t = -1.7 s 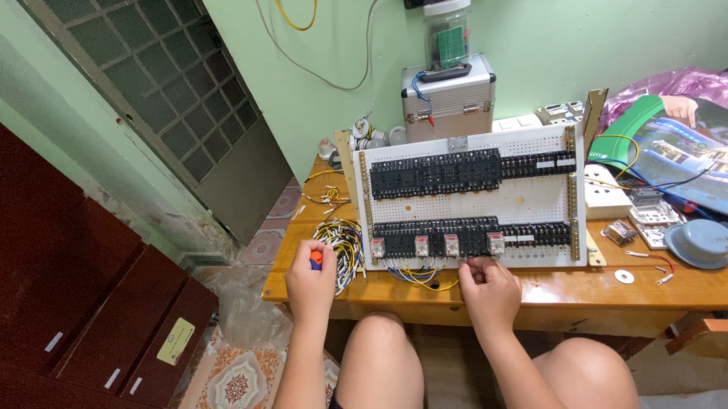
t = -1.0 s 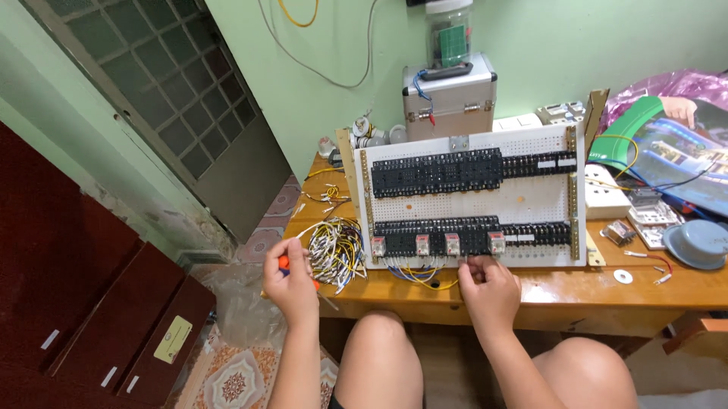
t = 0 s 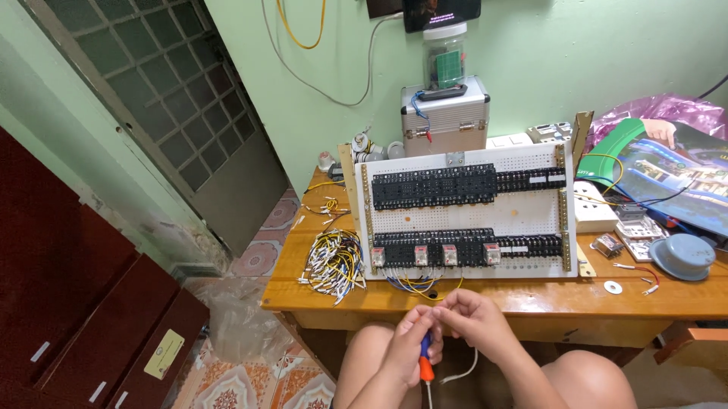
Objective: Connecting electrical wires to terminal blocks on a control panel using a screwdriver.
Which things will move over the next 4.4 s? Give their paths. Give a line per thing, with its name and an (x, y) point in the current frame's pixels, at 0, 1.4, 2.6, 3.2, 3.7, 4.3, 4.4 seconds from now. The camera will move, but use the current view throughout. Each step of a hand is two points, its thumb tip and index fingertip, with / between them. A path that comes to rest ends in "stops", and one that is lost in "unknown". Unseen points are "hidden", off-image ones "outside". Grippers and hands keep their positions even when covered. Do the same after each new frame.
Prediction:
orange and blue screwdriver: (427, 369) (428, 376) (420, 343) (384, 333) (390, 286) (405, 284) (405, 284)
short white wire: (473, 361) (450, 330) (449, 355) (440, 342) (417, 319) stops
left hand: (432, 313)/(432, 320) (424, 318)/(435, 316) (436, 324)/(440, 351) (374, 324)/(371, 312) (389, 292)/(379, 302) (410, 307)/(410, 292) (417, 301)/(409, 297)
right hand: (435, 311)/(439, 315) (460, 299)/(458, 276) (434, 317)/(429, 320) (441, 296)/(436, 296) (418, 287)/(414, 278) stops

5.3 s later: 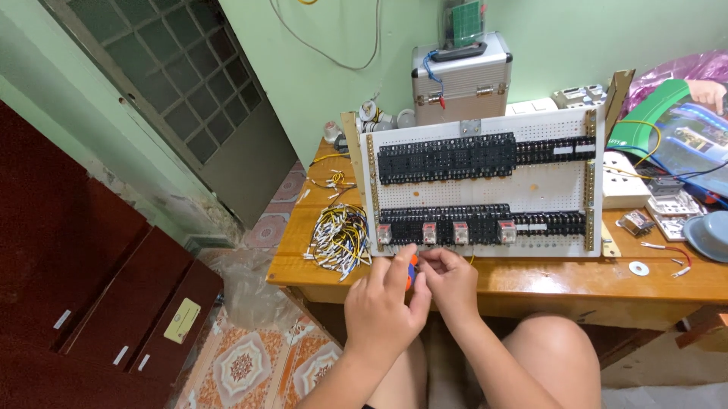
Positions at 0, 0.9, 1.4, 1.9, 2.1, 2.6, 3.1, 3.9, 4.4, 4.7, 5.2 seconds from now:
orange and blue screwdriver: (413, 264) (367, 303) (371, 304) (379, 279) (386, 271) (399, 266) (404, 259) (408, 254) (380, 278) (378, 279) (392, 261)
left hand: (421, 279)/(412, 249) (342, 317)/(346, 311) (346, 319)/(351, 313) (367, 295)/(365, 288) (378, 287)/(374, 280) (400, 275)/(393, 274) (412, 269)/(402, 265) (413, 263)/(404, 244) (363, 286)/(362, 280) (359, 286)/(358, 281) (385, 266)/(384, 263)
right hand: (419, 260)/(418, 261) (418, 257)/(436, 262) (416, 255)/(435, 260) (418, 254)/(433, 259) (417, 256)/(434, 259) (420, 259)/(434, 259) (420, 260)/(434, 260) (421, 257)/(434, 257) (421, 255)/(437, 261) (418, 251)/(436, 258) (420, 256)/(434, 256)

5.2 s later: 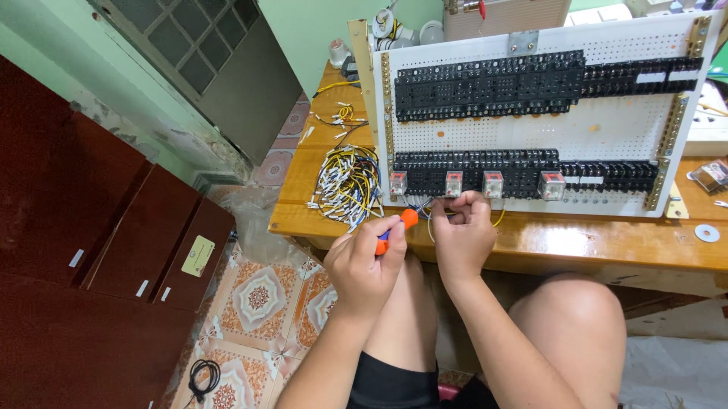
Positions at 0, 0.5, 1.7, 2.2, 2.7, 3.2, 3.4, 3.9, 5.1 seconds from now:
orange and blue screwdriver: (407, 219) (419, 219) (415, 224) (418, 218) (418, 221) (418, 222) (420, 220) (419, 221) (426, 222)
short white wire: (430, 233) (430, 235) (429, 235) hidden hidden hidden hidden hidden (469, 230)
left hand: (398, 226)/(397, 222) (422, 228)/(415, 224) (411, 256)/(415, 233) (423, 251)/(418, 236) (435, 253)/(422, 247) (440, 260)/(419, 242) (425, 248)/(425, 246) (425, 249)/(412, 242) (430, 254)/(423, 248)
right hand: (438, 207)/(455, 208) (442, 208)/(454, 207) (436, 204)/(454, 204) (435, 204)/(451, 203) (434, 204)/(453, 199) (435, 204)/(456, 196) (435, 204)/(456, 196) (436, 203)/(456, 195) (497, 215)/(502, 213)

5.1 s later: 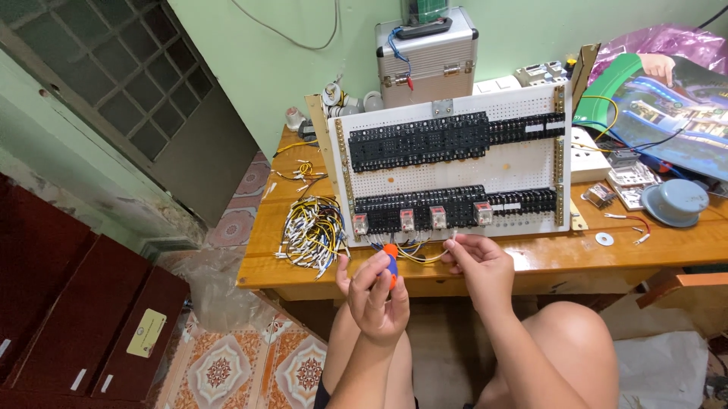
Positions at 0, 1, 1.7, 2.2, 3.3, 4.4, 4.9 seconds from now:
orange and blue screwdriver: (390, 251) (388, 253) (391, 260) (427, 264) (461, 256) (455, 251) (453, 249)
short white wire: (428, 259) (427, 262) (426, 262) (417, 253) (419, 252) (418, 250) (416, 246)
left hand: (397, 281)/(390, 273) (394, 282)/(387, 274) (399, 283)/(387, 291) (430, 288)/(418, 289) (483, 284)/(469, 273) (470, 274)/(467, 251) (472, 272)/(466, 249)

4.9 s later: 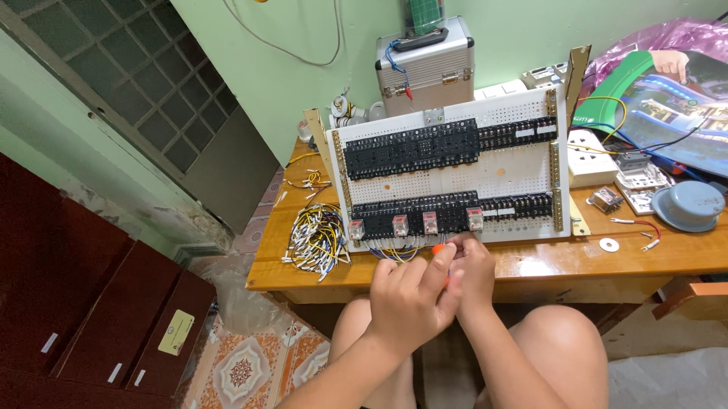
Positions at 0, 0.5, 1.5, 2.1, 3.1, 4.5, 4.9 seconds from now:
orange and blue screwdriver: (439, 250) (447, 264) (404, 278) (416, 266) (445, 259) stops
short white wire: (417, 250) (416, 255) (414, 264) (407, 262) (418, 248) (420, 254) (421, 262)
left hand: (457, 273)/(452, 250) (448, 279)/(449, 238) (396, 286)/(396, 284) (414, 275)/(412, 270) (459, 273)/(474, 283) (457, 305)/(457, 277) (456, 291)/(465, 285)

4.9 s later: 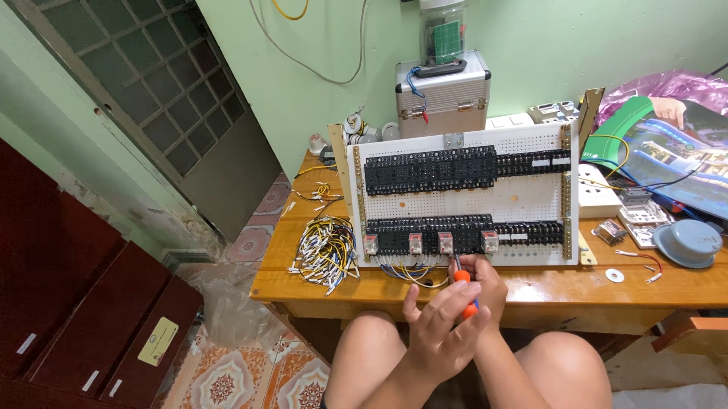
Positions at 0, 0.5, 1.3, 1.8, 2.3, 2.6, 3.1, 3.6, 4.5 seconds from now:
orange and blue screwdriver: (462, 278) (460, 278) (458, 276) (462, 280) (461, 281) (457, 273) (457, 271) (458, 272) (323, 329)
left hand: (475, 314)/(488, 308) (467, 310)/(482, 306) (460, 316)/(470, 299) (481, 320)/(489, 313) (488, 315)/(491, 311) (459, 319)/(468, 294) (463, 311)/(473, 291) (461, 299)/(481, 292) (311, 302)/(301, 284)

